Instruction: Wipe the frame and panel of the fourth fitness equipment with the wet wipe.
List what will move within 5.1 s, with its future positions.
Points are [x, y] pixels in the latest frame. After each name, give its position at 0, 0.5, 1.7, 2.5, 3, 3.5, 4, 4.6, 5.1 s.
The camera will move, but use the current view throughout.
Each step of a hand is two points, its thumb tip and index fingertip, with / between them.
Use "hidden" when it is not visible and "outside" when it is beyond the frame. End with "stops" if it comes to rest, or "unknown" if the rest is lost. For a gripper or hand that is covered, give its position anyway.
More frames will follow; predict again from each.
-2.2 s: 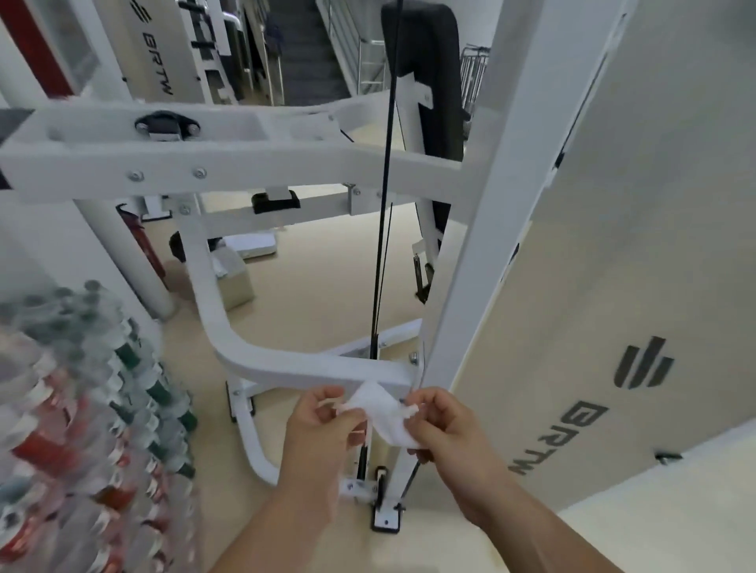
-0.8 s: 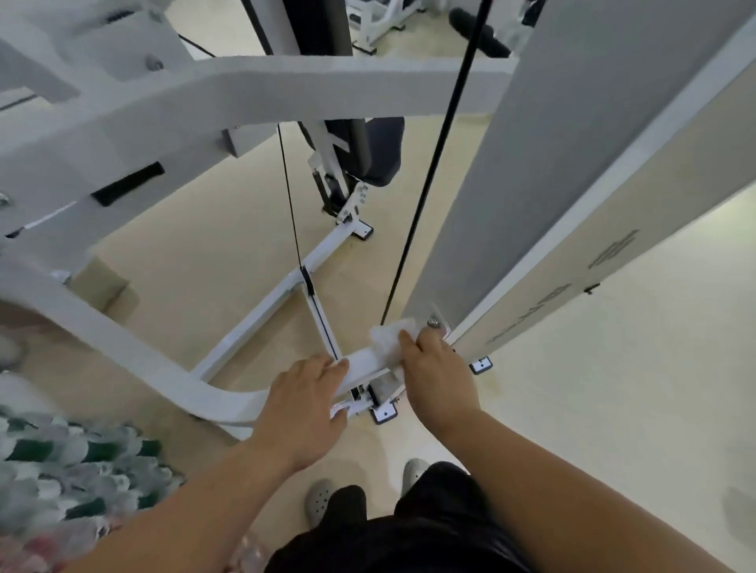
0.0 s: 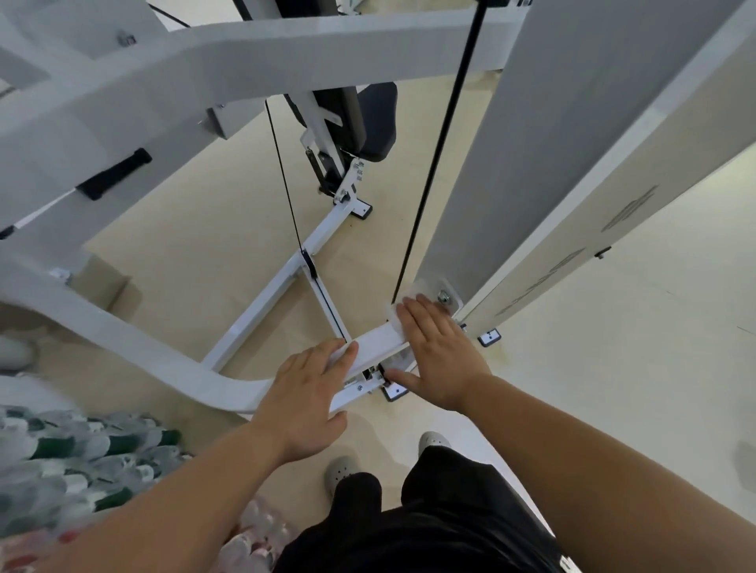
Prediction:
white wet wipe: [399, 317] [400, 315] [370, 331] [397, 319] [384, 324] [387, 319] [429, 320] [416, 331] [388, 337]
left hand: [348, 407]/[351, 339] [342, 405]/[352, 340] [265, 422]/[269, 382] [278, 369]/[261, 346] [276, 368]/[257, 346] [275, 369]/[261, 357] [321, 369]/[317, 342] stops
right hand: [382, 372]/[400, 303] [384, 370]/[406, 299] [354, 412]/[369, 326] [382, 379]/[406, 308] [373, 388]/[391, 314] [347, 358]/[398, 312] [368, 318]/[426, 312] [338, 353]/[408, 337] [339, 402]/[388, 341]

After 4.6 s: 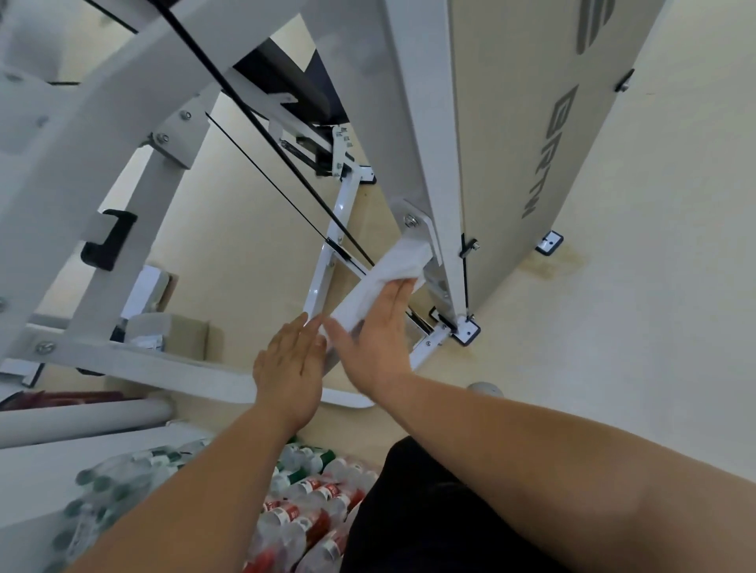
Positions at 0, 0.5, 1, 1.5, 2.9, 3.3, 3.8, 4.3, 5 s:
white wet wipe: [399, 267] [373, 285] [339, 317] [353, 297] [242, 386] [162, 394] [116, 390] [136, 388] [116, 382]
left hand: [310, 339]/[317, 312] [311, 342]/[317, 313] [271, 397]/[253, 374] [249, 433]/[246, 384] [204, 443]/[182, 408] [155, 427]/[159, 402] [139, 427]/[129, 409] [139, 422]/[134, 402] [123, 425]/[131, 388]
right hand: [325, 318]/[398, 276] [347, 363]/[376, 288] [353, 400]/[326, 328] [377, 374]/[349, 299] [308, 417]/[250, 397] [218, 425]/[163, 389] [178, 417]/[117, 381] [166, 395]/[153, 387] [121, 405]/[137, 385]

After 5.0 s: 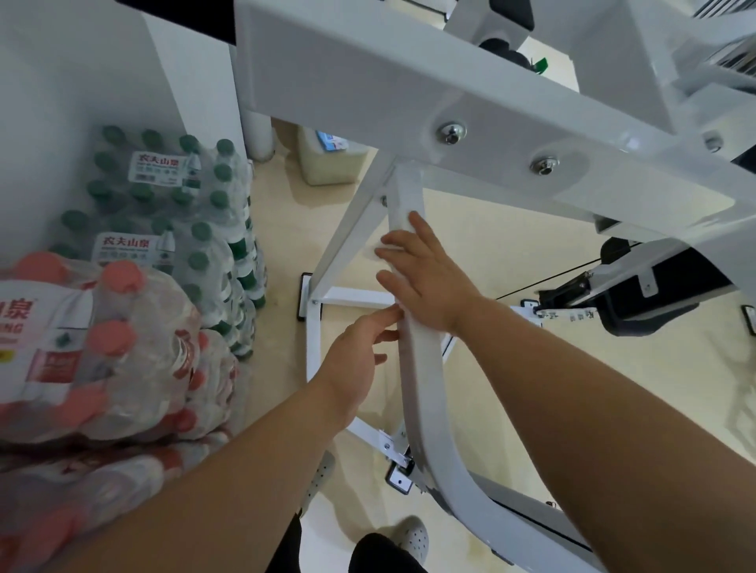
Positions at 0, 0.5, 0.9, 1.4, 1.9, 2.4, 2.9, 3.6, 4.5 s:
white wet wipe: [396, 246] [398, 292] [406, 195] [423, 149] [458, 59] [546, 63] [451, 13] [472, 44] [306, 73]
left hand: [383, 314]/[420, 305] [390, 319]/[418, 304] [382, 312]/[418, 309] [344, 262]/[346, 239] [277, 65]/[296, 5] [236, 8]/[290, 7] outside [204, 43]/outside [199, 54]/outside
right hand: [382, 273]/[382, 253] [388, 340]/[389, 296] [374, 247]/[386, 217] [443, 280]/[427, 239] [405, 120]/[482, 39] [458, 120]/[548, 76] [447, 77]/[452, 36] [405, 94]/[462, 48] [231, 95]/[361, 64]

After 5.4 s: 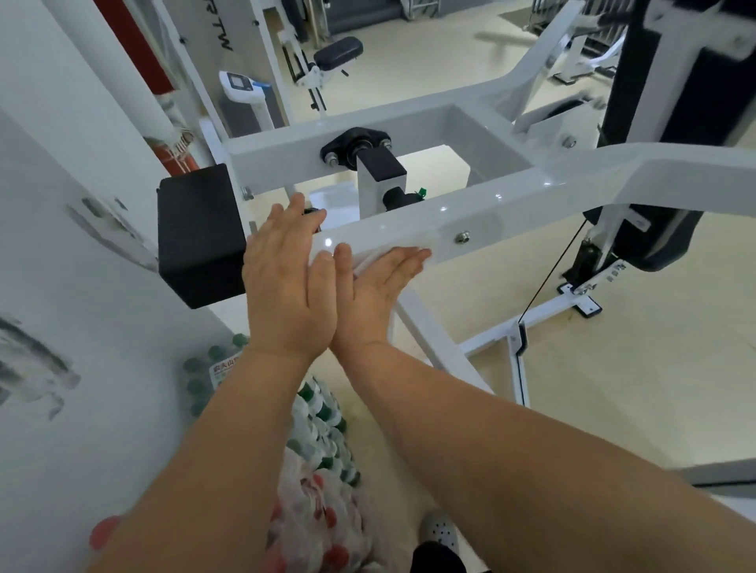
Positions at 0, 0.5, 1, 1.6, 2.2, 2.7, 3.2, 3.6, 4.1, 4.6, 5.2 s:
white wet wipe: [376, 256] [497, 239] [483, 178] [547, 164] [559, 174] [557, 180] [549, 154] [553, 153] [513, 155] [492, 211] [482, 413]
left hand: [314, 249]/[317, 212] [377, 239]/[379, 224] [384, 232]/[378, 235] [492, 181]/[480, 176] [499, 182]/[471, 185] [501, 182]/[471, 187] [500, 182]/[471, 187] [498, 181]/[470, 188] [496, 182]/[469, 185] [481, 220]/[477, 202] [517, 482]/[495, 452]
right hand: [342, 242]/[409, 248] [485, 184]/[490, 236] [471, 198]/[489, 173] [541, 159]/[546, 155] [525, 176]/[560, 166] [519, 188]/[552, 171] [527, 188]/[536, 163] [536, 173]/[541, 155] [519, 177]/[506, 167] [543, 253]/[500, 224] [506, 494]/[463, 436]

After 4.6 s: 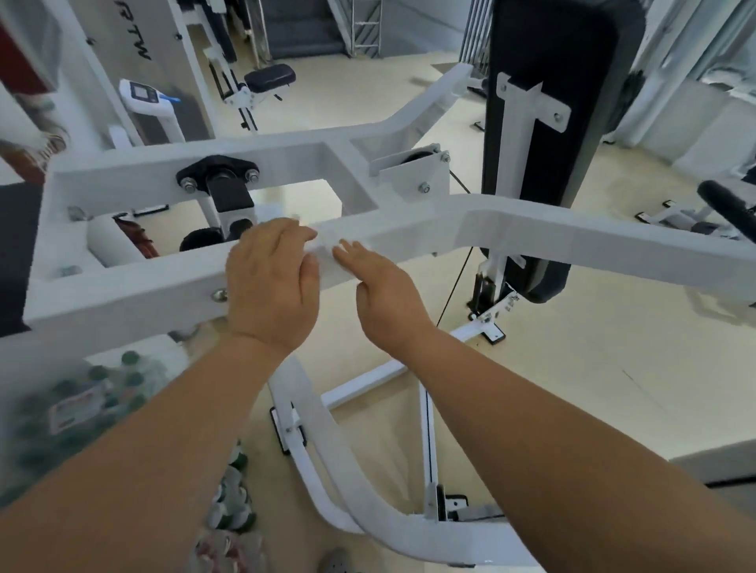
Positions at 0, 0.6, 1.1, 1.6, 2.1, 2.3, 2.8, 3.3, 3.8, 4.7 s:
white wet wipe: [326, 247] [326, 450] [268, 365] [253, 331] [316, 481] [346, 493] [400, 567] [395, 549] [405, 514] [373, 516]
left hand: [305, 256]/[306, 237] [335, 526]/[325, 492] [309, 474]/[331, 453] [321, 486]/[326, 456] [300, 530]/[326, 517] [319, 536]/[337, 513] outside outside [364, 557]/[355, 535] [357, 549]/[354, 515]
right hand: [371, 290]/[339, 259] [333, 537]/[310, 475] [260, 401]/[264, 385] [238, 366]/[269, 352] [299, 513]/[323, 498] [348, 567]/[365, 541] outside outside/[393, 565] [410, 525]/[401, 513] [374, 531]/[373, 506]

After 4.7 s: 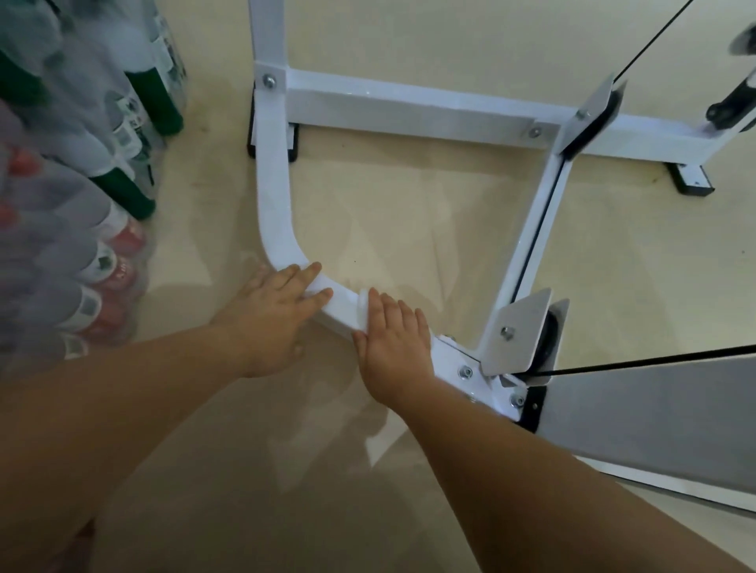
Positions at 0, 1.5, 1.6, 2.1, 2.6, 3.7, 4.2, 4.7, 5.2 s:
white wet wipe: [369, 307] [297, 275] [311, 289] [340, 290] [306, 301] [266, 143] [259, 141] [270, 114] [263, 201]
left hand: [308, 341]/[330, 280] [262, 274]/[276, 247] [264, 274]/[277, 249] [252, 274]/[267, 250] [232, 252]/[250, 241] [265, 208]/[270, 221] [266, 207]/[268, 222] [252, 210]/[253, 227] [241, 225]/[244, 236]
right hand: [360, 329]/[376, 293] [290, 334]/[283, 258] [309, 344]/[302, 269] [321, 361]/[305, 287] [311, 368]/[289, 319] [252, 172]/[244, 147] [265, 165]/[251, 136] [236, 147]/[246, 152] [270, 228]/[259, 195]

